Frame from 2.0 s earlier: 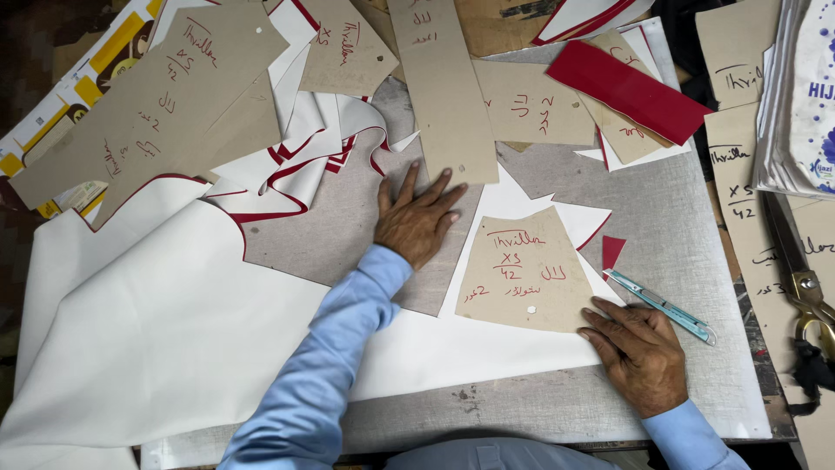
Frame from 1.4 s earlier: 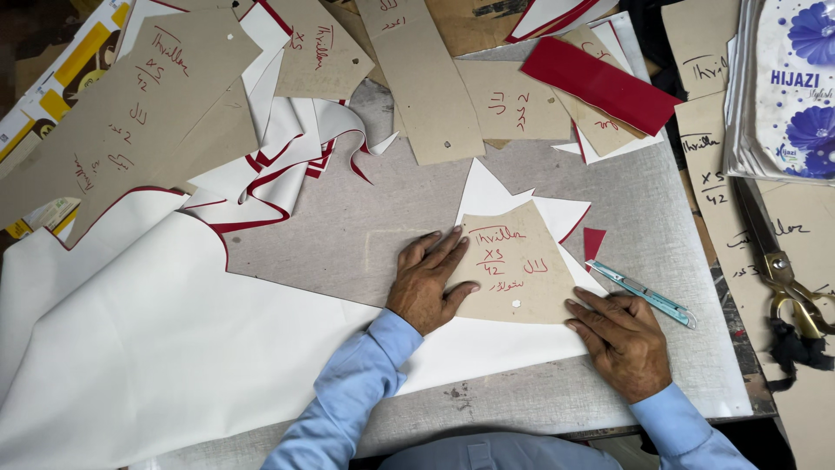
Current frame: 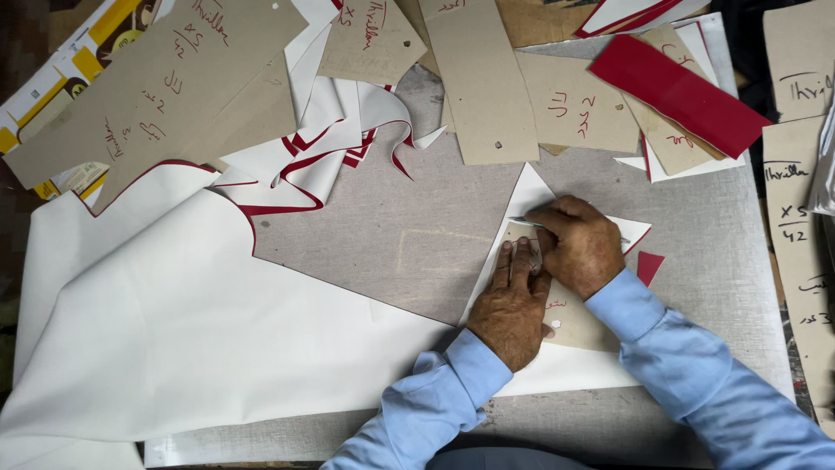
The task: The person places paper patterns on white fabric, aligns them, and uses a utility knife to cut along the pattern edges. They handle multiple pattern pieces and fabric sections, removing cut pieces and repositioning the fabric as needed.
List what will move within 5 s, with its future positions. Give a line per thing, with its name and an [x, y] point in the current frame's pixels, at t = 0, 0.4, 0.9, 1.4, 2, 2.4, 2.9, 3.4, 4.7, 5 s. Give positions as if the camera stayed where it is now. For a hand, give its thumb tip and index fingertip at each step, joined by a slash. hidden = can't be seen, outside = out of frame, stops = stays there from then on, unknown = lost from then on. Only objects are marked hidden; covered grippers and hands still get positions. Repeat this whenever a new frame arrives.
teal utility knife: [532, 223] [529, 220] [569, 222] [600, 208] [599, 243] [599, 264] [669, 460] [600, 367] [460, 371] [474, 366]
left hand: [555, 333]/[544, 263] [555, 329]/[543, 260] [559, 325]/[549, 257] [559, 323]/[549, 256] [544, 324]/[571, 240] [535, 327]/[572, 237] [538, 336]/[573, 236] [534, 235]/[576, 232] [529, 243]/[549, 240] [530, 261]/[545, 246]
right hand: [540, 230]/[533, 217] [542, 232]/[532, 218] [592, 230]/[576, 220] [629, 207]/[604, 202] [589, 252]/[594, 224] [594, 262]/[588, 239] [655, 453]/[639, 419] [587, 391]/[592, 350] [454, 362]/[470, 336] [466, 366]/[466, 334]

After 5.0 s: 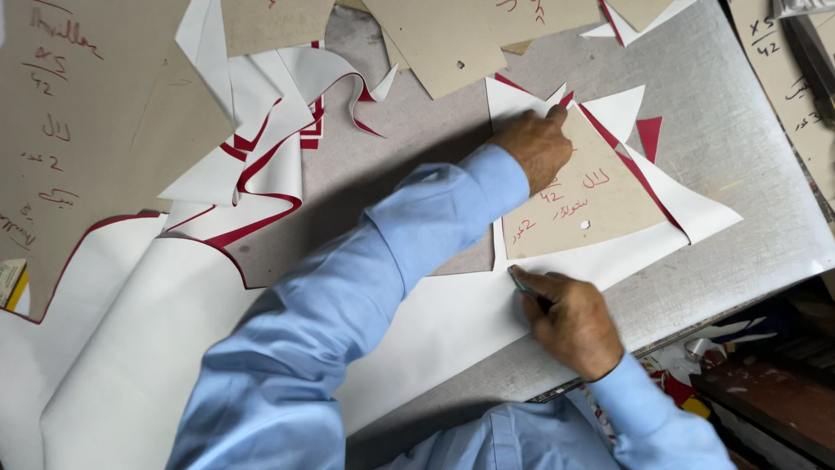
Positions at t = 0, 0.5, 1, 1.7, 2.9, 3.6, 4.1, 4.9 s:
trapezoid paper pattern: [577, 189] [577, 189] [577, 189] [555, 214] [559, 206] [541, 235] [559, 219] [576, 208]
teal utility knife: [535, 296] [540, 274] [629, 258] [609, 133] hidden [699, 139] [632, 183] [643, 192]
trapezoid white fabric piece: hidden hidden hidden hidden [708, 47] [588, 178] [230, 74] [249, 61]
long red and white fabric scrap: [685, 204] [685, 204] [685, 204] [772, 207] [828, 239] stops
left hand: [540, 174]/[548, 153] [517, 230]/[552, 157] [510, 237]/[546, 162] [555, 264]/[521, 173] [563, 267]/[501, 151] [543, 269]/[497, 209] [180, 97]/[129, 90] [559, 260]/[520, 201]
right hand: [527, 300]/[513, 271] [536, 281]/[511, 269] [608, 261]/[578, 251] [581, 162]/[599, 137] [668, 114]/[668, 99] [627, 150]/[623, 139] [594, 200]/[611, 157] [599, 240]/[634, 189]

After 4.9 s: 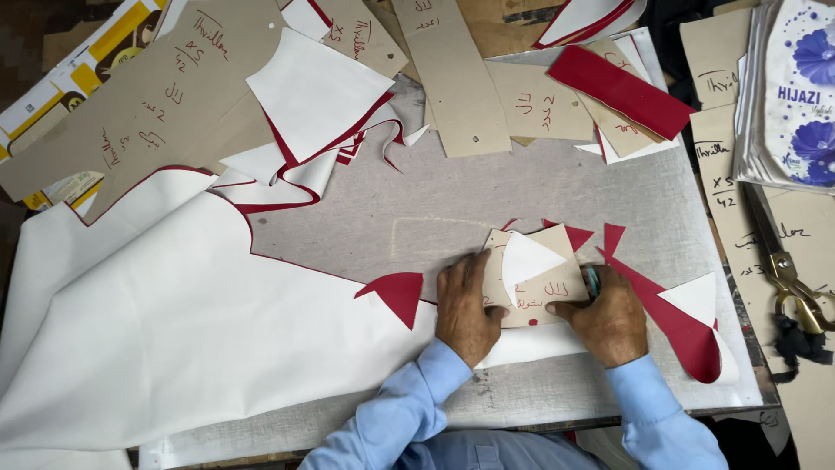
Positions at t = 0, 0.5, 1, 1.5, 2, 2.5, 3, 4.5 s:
trapezoid paper pattern: [532, 274] [547, 226] [566, 274] [580, 312] [585, 303] [581, 313] [320, 144] [320, 144]
teal utility knife: [592, 279] [642, 235] [676, 207] [617, 201] [618, 191] [619, 187] [486, 284] [654, 246]
white triangular scrap with thin tail: [527, 258] [553, 205] [608, 200] [566, 211] [558, 202] [558, 202] [541, 210] [623, 250]
red triangular fabric scrap: [398, 294] [398, 294] [398, 294] [398, 294] [398, 294] [398, 294] [399, 293] [592, 243]
long red and white fabric scrap: [678, 324] [678, 324] [678, 324] [678, 324] [678, 324] [678, 324] [678, 324] [644, 261]
left hand: [507, 314]/[485, 251] [532, 226]/[516, 189] [517, 237]/[529, 223] [549, 284]/[542, 253] [566, 338]/[533, 258] [556, 302]/[546, 290] [403, 310]/[398, 285] [583, 246]/[589, 219]
right hand: [548, 309]/[588, 275] [584, 228]/[622, 189] [637, 194]/[637, 187] [602, 206]/[600, 198] [591, 199]/[598, 207] [589, 200]/[595, 205] [508, 303]/[482, 287] [618, 255]/[620, 232]

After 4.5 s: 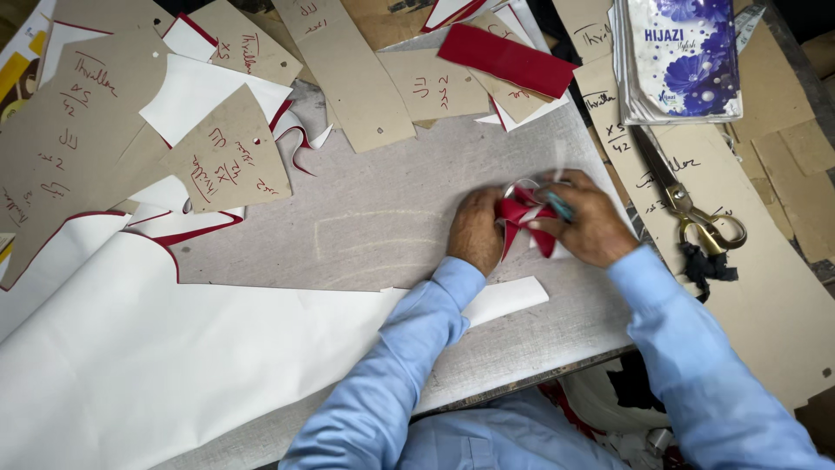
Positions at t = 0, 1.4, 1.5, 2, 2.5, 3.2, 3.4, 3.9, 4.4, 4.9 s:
teal utility knife: [558, 206] [581, 274] [607, 275] [595, 263] [620, 254] [578, 263] [576, 279] [589, 308] [592, 169] [607, 246]
large white fabric sheet: [170, 359] [188, 377] [206, 386] [235, 358] [232, 359] [219, 373] [216, 371] [199, 402] [61, 169] [205, 315]
left hand: [503, 218]/[502, 191] [245, 411]/[264, 379] [274, 415]/[295, 378] [170, 456]/[200, 404] [102, 465]/[83, 427] [121, 381]/[68, 385] [268, 447]/[224, 394] [59, 466]/[51, 425] outside [57, 425]/[78, 399]
right hand: [527, 221]/[527, 199] [595, 242]/[570, 227] [617, 240]/[593, 222] [605, 253]/[587, 231] [607, 250]/[621, 222] [560, 249]/[568, 258] [558, 252]/[562, 257] [596, 229]/[601, 231] [620, 103]/[607, 117] [582, 219]/[583, 228]

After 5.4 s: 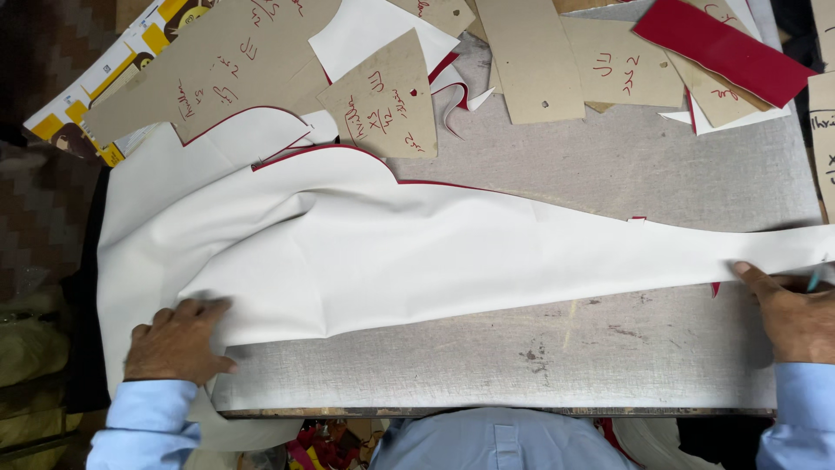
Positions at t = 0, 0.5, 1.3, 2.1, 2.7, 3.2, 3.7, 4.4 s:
teal utility knife: [814, 281] [687, 207] stops
large white fabric sheet: [339, 261] [325, 270] [334, 228] [309, 256] stops
long paper pattern strip: [532, 50] [532, 50] [532, 50] outside [465, 297] [446, 298] [461, 303] [453, 293]
left hand: [235, 357]/[226, 301] [465, 264]/[443, 211] [458, 295]/[408, 214] [461, 300]/[409, 216] [364, 263]/[371, 236] [303, 308]/[286, 281] [341, 377]/[319, 328] [336, 353]/[324, 324]
right hand: [749, 276]/[791, 281] [555, 229]/[575, 187] [501, 304]/[491, 208] [537, 109]/[606, 35] [602, 256]/[597, 237] [597, 324]/[621, 275] [596, 318]/[608, 286] [594, 315]/[602, 298]

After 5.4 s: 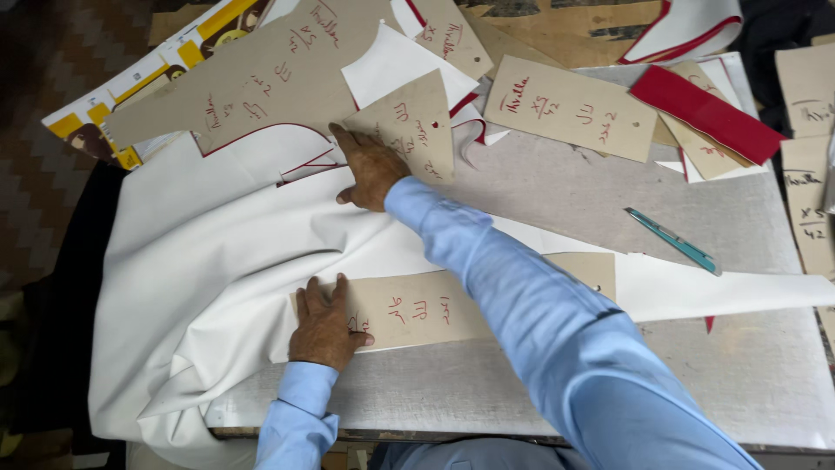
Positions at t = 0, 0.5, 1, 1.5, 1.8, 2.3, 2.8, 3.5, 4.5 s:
teal utility knife: [673, 240] [673, 240] [673, 240] [673, 240] [673, 240] [673, 240] [673, 240] [673, 240] [644, 279]
large white fabric sheet: [300, 248] [282, 252] [308, 242] stops
long paper pattern strip: [450, 305] [455, 313] [458, 312] [462, 296] [460, 299] [462, 296] [462, 297] [466, 291] [452, 295]
left hand: [374, 345]/[340, 275] [368, 351]/[334, 279] [367, 351]/[328, 286] [365, 353]/[359, 327] [375, 352]/[368, 331] [372, 348]/[372, 334] [371, 349]/[373, 336] [530, 320]/[567, 315] [574, 284]/[622, 270]
right hand: [341, 198]/[334, 128] [330, 184]/[335, 169] [483, 229]/[484, 209] [604, 327]/[610, 304] [601, 330]/[608, 306] [604, 324]/[612, 305] [609, 328]/[615, 310] [608, 332]/[613, 313] [633, 289]/[646, 261]

